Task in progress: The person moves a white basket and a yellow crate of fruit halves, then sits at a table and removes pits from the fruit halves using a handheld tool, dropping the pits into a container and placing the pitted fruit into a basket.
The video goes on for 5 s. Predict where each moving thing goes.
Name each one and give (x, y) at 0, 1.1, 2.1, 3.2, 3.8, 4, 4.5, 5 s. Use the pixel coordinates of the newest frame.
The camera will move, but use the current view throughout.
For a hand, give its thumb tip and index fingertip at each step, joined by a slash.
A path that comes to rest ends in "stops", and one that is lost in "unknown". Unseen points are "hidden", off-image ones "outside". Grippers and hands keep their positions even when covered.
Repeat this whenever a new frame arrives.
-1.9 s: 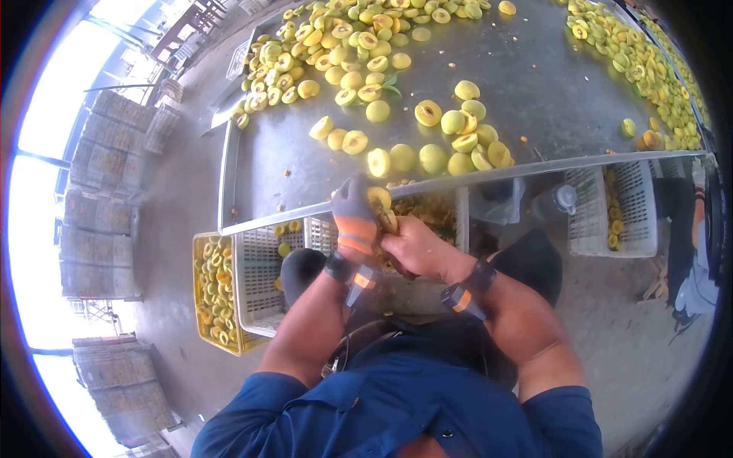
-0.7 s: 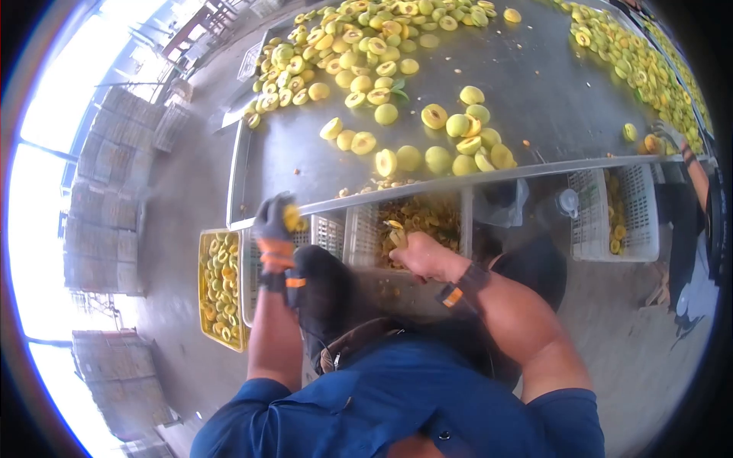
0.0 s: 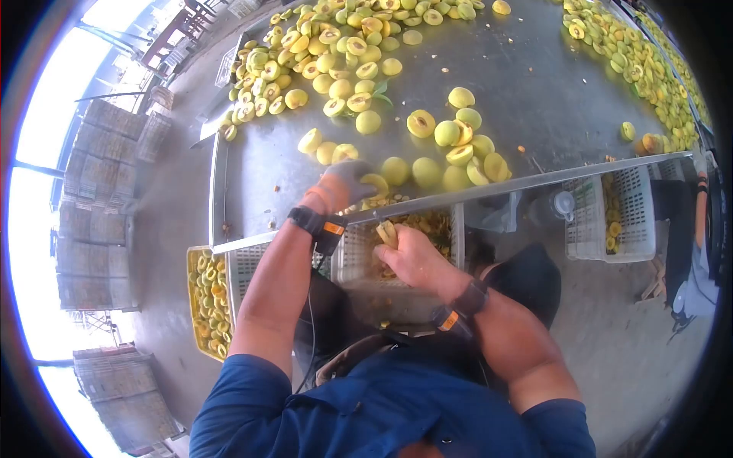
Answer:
wooden-handled pitting tool: (387, 234) (380, 240) (385, 269) (403, 226) (401, 225) (402, 224) (390, 244) (385, 273)
yellow-green peach half: (372, 185) (366, 224) hidden hidden hidden hidden hidden hidden
yellow-green peach half: (395, 171) (395, 171) (395, 171) (385, 204) (382, 206) (384, 205) (382, 215) (316, 226)
left hand: (369, 188)/(370, 166) (365, 219)/(361, 191) (235, 239)/(232, 236) (370, 198)/(386, 187) (379, 215)/(381, 193) (380, 211)/(383, 191) (382, 212)/(382, 189) (311, 225)/(307, 208)
right hand: (379, 249)/(382, 244) (374, 262)/(369, 259) (376, 287)/(385, 292) (394, 244)/(390, 243) (395, 251)/(389, 249) (391, 241)/(388, 237) (379, 265)/(380, 271) (379, 293)/(388, 299)

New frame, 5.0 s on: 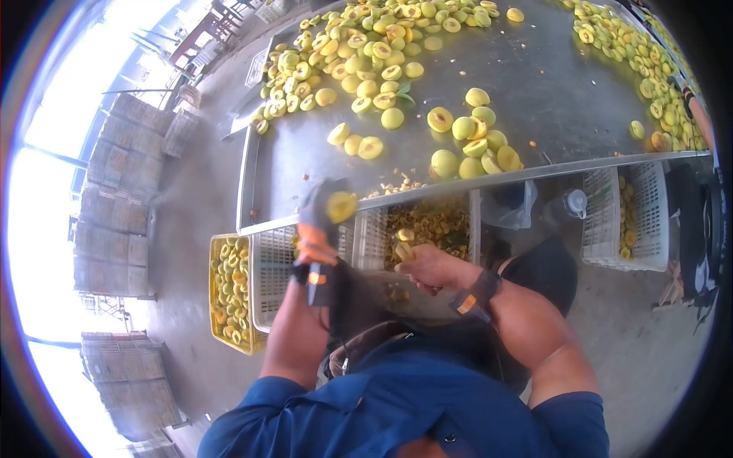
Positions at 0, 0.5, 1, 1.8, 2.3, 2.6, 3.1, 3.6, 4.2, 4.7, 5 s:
wooden-handled pitting tool: (404, 250) (400, 229) (420, 196) (437, 183) (422, 206) (417, 211) (409, 215) (400, 242) (399, 242) (405, 218) (412, 198)
yellow-green peach half: (393, 118) (393, 118) (382, 135) (409, 194) (400, 193) (402, 199) (403, 199) (407, 220) hidden hidden hidden
yellow-green peach half: (370, 148) (370, 148) (381, 167) (390, 167) (390, 167) (390, 167) (390, 167) (390, 167) (390, 167) (391, 167) (394, 177)
left hand: (337, 203)/(334, 187) (351, 145)/(345, 126) (376, 139)/(380, 125) (404, 198)/(414, 181) (384, 183)/(400, 171) (393, 189)/(401, 178) (388, 193)/(394, 179) (400, 219)/(412, 199) (276, 215)/(270, 211) (390, 170)/(386, 155) (392, 184)/(390, 172)
right hand: (398, 268)/(406, 275) (392, 241)/(394, 239) (407, 211)/(406, 208) (421, 190)/(426, 180) (418, 223)/(415, 206) (406, 228)/(399, 222) (403, 234)/(395, 225) (392, 263)/(395, 266) (394, 259)/(400, 261) (401, 232)/(408, 226) (410, 214)/(416, 204)

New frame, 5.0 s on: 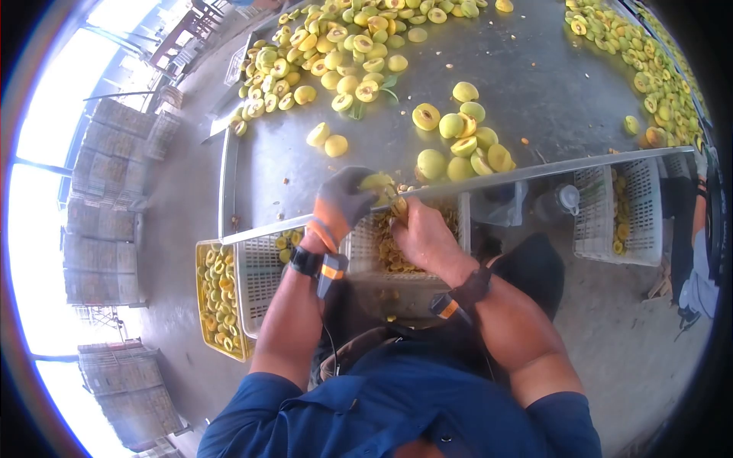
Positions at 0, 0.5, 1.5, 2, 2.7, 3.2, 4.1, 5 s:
wooden-handled pitting tool: (397, 205) (397, 223) (389, 245) (398, 237) (380, 233) (384, 206) (380, 239) (384, 238)
yellow-green peach half: (377, 187) (386, 213) (377, 215) (287, 233) hidden hidden hidden hidden
yellow-green peach half: (318, 134) (318, 134) (318, 134) (318, 134) (325, 132) (350, 177) (374, 216) hidden
left hand: (375, 191)/(373, 177) (377, 209)/(382, 194) (379, 203)/(377, 188) (291, 223)/(288, 212) (319, 131)/(315, 129) (353, 179)/(339, 159) (364, 210)/(367, 189) (273, 204)/(260, 193)
right hand: (396, 223)/(402, 210) (389, 244)/(383, 245) (383, 267)/(391, 274) (392, 253)/(402, 247) (377, 248)/(388, 242) (377, 222)/(384, 213) (372, 262)/(375, 268) (373, 255)/(384, 263)

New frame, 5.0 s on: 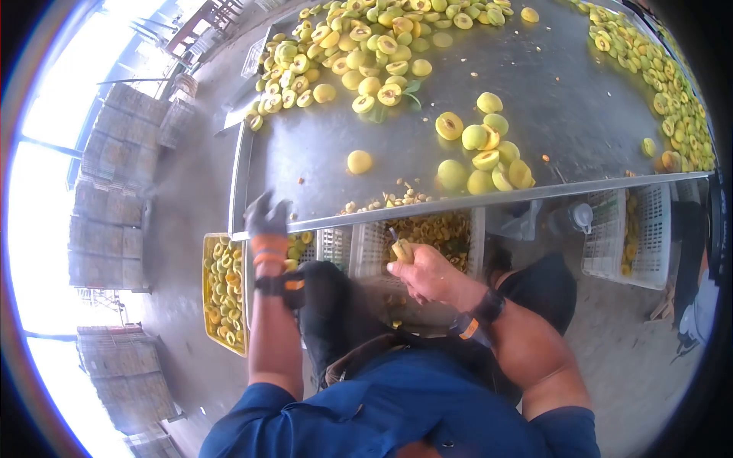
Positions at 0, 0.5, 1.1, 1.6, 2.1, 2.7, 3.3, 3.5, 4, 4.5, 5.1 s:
wooden-handled pitting tool: (401, 250) (410, 220) (414, 230) (410, 233) (411, 235) (410, 266) (432, 213) (449, 196) (441, 206) (422, 219) (424, 231)
yellow peach half: (360, 161) (369, 174) (399, 211) (405, 211) (402, 208) (270, 244) hidden hidden hidden hidden hidden
yellow peach half: (449, 126) (449, 126) (449, 126) (449, 126) (449, 126) (449, 126) (451, 127) (443, 134) (430, 183) (417, 195) (419, 203)
left hand: (287, 205)/(274, 193) (364, 172)/(371, 156) (393, 206)/(401, 194) (397, 201)/(401, 184) (401, 204)/(407, 186) (261, 230)/(260, 223) (440, 128)/(437, 112) (439, 130)/(436, 123) (427, 187)/(419, 168) (407, 172)/(409, 168) (412, 194)/(414, 172)
right hand: (389, 267)/(399, 275) (397, 237)/(392, 236) (404, 246)/(401, 245) (403, 251)/(404, 249) (402, 255)/(403, 250) (399, 288)/(406, 289) (422, 226)/(423, 216) (437, 207)/(439, 197) (433, 221)/(432, 214) (417, 238)/(415, 227) (410, 251)/(409, 263)

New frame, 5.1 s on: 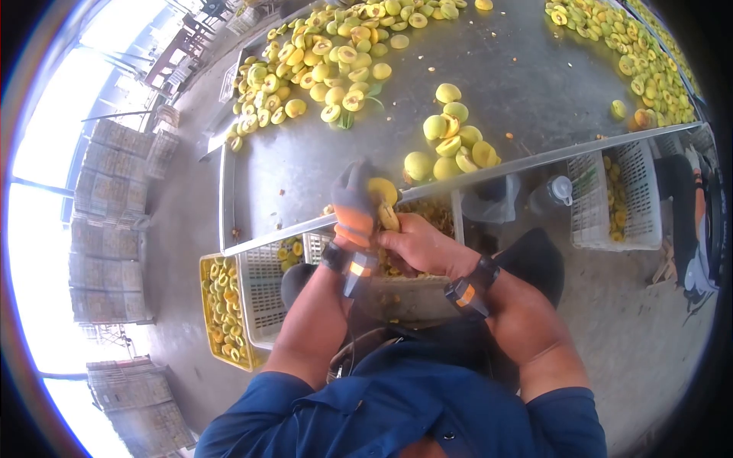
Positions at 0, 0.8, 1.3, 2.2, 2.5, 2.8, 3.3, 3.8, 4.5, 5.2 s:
wooden-handled pitting tool: (388, 216) (376, 245) (388, 238) (410, 203) (397, 211) (396, 213) (389, 221) (384, 245) (386, 217) (389, 213)
yellow peach half: (381, 192) (322, 214) (251, 282) hidden hidden hidden hidden hidden hidden hidden
yellow-green peach half: (418, 166) (418, 166) (418, 166) (373, 171) (373, 192) (375, 194) (378, 198) (385, 218) (364, 225) (376, 220)
left hand: (376, 186)/(374, 165) (310, 193)/(312, 189) (231, 262)/(231, 263) (374, 176)/(380, 161) (360, 199)/(371, 174) (363, 201)/(373, 178) (370, 193)/(372, 177) (383, 212)/(386, 197) (360, 219)/(362, 205) (370, 222)/(374, 209)
right hand: (377, 237)/(379, 248) (373, 267)/(380, 273) (396, 253)/(406, 247) (404, 220)/(403, 216) (389, 228)/(387, 227) (390, 234)/(391, 240) (383, 243)/(382, 242) (379, 268)/(382, 274) (371, 242)/(382, 221) (371, 241)/(385, 218)

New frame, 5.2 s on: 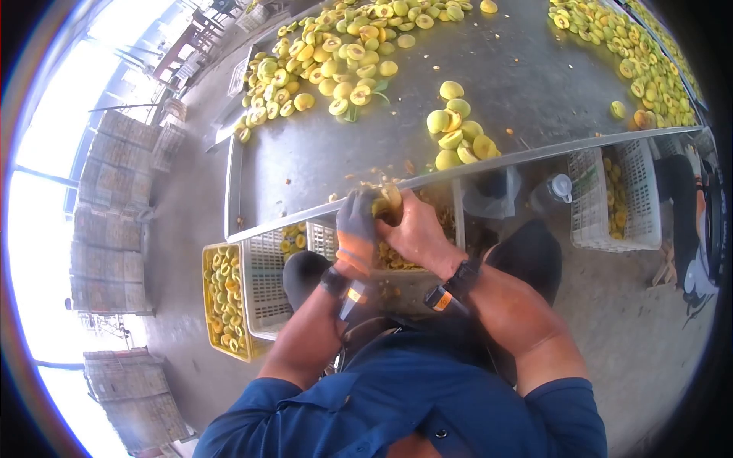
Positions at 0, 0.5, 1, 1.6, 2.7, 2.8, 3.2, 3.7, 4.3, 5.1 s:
wooden-handled pitting tool: (392, 197) (394, 198) (391, 202) (415, 184) (421, 177) (433, 169) (414, 180) (421, 169) (387, 207) (374, 216)
yellow-green peach half: (439, 120) (439, 120) (439, 120) (439, 120) (439, 120) (436, 119) (416, 136) (400, 176) (361, 195) (366, 203)
left hand: (374, 206)/(378, 193) (374, 203)/(373, 191) (375, 212)/(371, 195) (374, 205)/(369, 189) (420, 122)/(416, 96) (427, 124)/(426, 104) (421, 146)/(415, 118) (393, 176)/(400, 164) (368, 189)/(371, 178) (353, 187)/(363, 185)
right hand: (374, 223)/(388, 202) (380, 219)/(388, 199) (382, 219)/(386, 207) (394, 200)/(400, 202) (411, 195)/(420, 188) (424, 185)/(431, 177) (410, 197)/(416, 188) (406, 185)/(415, 171) (386, 225)/(384, 220) (369, 233)/(368, 235)

